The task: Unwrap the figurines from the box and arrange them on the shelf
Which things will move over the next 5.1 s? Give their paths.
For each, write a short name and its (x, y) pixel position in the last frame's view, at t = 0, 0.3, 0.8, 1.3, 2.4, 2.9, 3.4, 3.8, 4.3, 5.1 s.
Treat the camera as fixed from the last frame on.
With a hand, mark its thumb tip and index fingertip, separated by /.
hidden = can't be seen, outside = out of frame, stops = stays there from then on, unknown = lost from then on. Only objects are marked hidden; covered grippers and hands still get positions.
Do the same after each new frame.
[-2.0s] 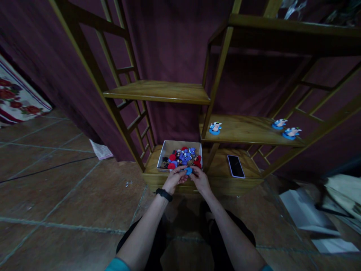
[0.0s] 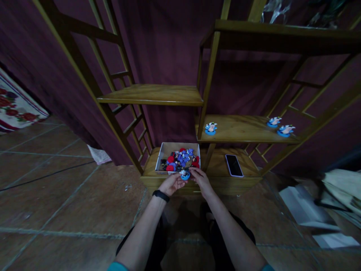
small dark figurine with a blue base: (185, 175) (185, 176) (189, 173) (190, 172) (189, 173) (189, 171) (193, 174) (214, 166) (233, 122) (206, 120)
left hand: (184, 172)/(186, 175) (184, 171)/(187, 176) (184, 169)/(189, 174) (186, 171)/(189, 172) (186, 173)/(188, 172) (186, 172)/(187, 171) (190, 178)/(191, 174) (188, 174)/(190, 171) (187, 173)/(188, 170) (185, 171)/(185, 168)
right hand: (191, 170)/(189, 169) (187, 175)/(186, 168) (193, 170)/(190, 167) (194, 169)/(191, 166) (193, 169)/(190, 167) (192, 171)/(191, 168) (194, 176)/(194, 170) (217, 168)/(217, 161) (234, 122)/(236, 117) (208, 121)/(207, 117)

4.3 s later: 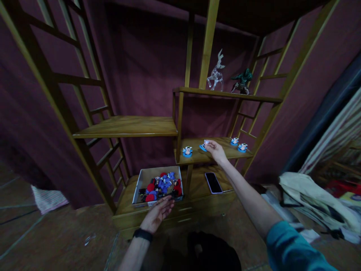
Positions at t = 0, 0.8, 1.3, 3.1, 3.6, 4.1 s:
small dark figurine with a blue base: (205, 145) (184, 144) (183, 145) (182, 149) stops
left hand: (169, 201)/(170, 197) (167, 199)/(167, 196) (166, 199)/(166, 197) (144, 197)/(144, 194) (143, 197)/(144, 194) (147, 196)/(148, 194)
right hand: (204, 146)/(206, 142) (185, 146)/(183, 142) (185, 147)/(183, 144) (169, 190)/(165, 189) (170, 188)/(165, 185) (166, 186)/(165, 184)

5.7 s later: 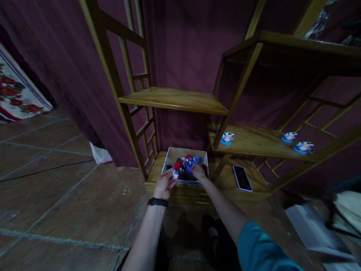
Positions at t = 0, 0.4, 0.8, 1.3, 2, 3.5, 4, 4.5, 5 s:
purple and white figurine: (175, 174) (181, 173) (185, 174) (188, 175) (186, 175) (189, 176) (189, 172) (188, 175) (192, 176)
left hand: (174, 173)/(173, 170) (183, 174)/(181, 170) (189, 177)/(186, 170) (191, 177)/(188, 171) (190, 176)/(186, 173) (191, 179)/(190, 171) (191, 178)/(189, 167) (188, 180)/(189, 170) (194, 181)/(193, 177)

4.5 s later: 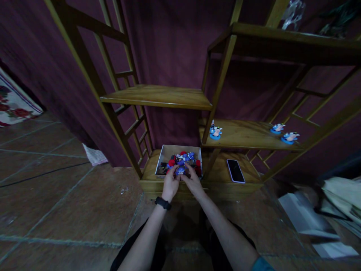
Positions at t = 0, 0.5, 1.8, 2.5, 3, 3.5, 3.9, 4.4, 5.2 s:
left hand: (180, 176)/(181, 166) (186, 176)/(185, 173) (183, 176)/(183, 175) (183, 175)/(181, 175) (182, 176)/(181, 174) (184, 178)/(181, 176) (183, 175)/(180, 172) (184, 175)/(181, 173) (186, 176)/(182, 167)
right hand: (182, 175)/(184, 164) (187, 173)/(185, 169) (186, 176)/(181, 171) (186, 176)/(186, 162) (185, 175)/(184, 172) (184, 176)/(183, 173) (188, 172)/(187, 171) (188, 173)/(188, 172) (185, 174)/(185, 169)

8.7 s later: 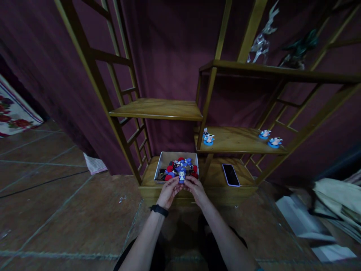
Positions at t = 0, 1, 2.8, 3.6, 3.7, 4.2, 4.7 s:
purple and white figurine: (182, 175) (197, 201) (198, 202) (230, 141) (234, 134) (225, 134) (220, 129)
round purple figurine base: (182, 182) (196, 207) (191, 207) (223, 145) (227, 138) (221, 139) (217, 134)
left hand: (179, 181)/(180, 178) (199, 212)/(195, 201) (192, 214)/(194, 203) (184, 220)/(187, 214) (183, 220)/(187, 215) (183, 223)/(186, 221) (184, 221)/(186, 221)
right hand: (185, 182)/(184, 179) (203, 209)/(199, 202) (196, 205)/(195, 204) unknown

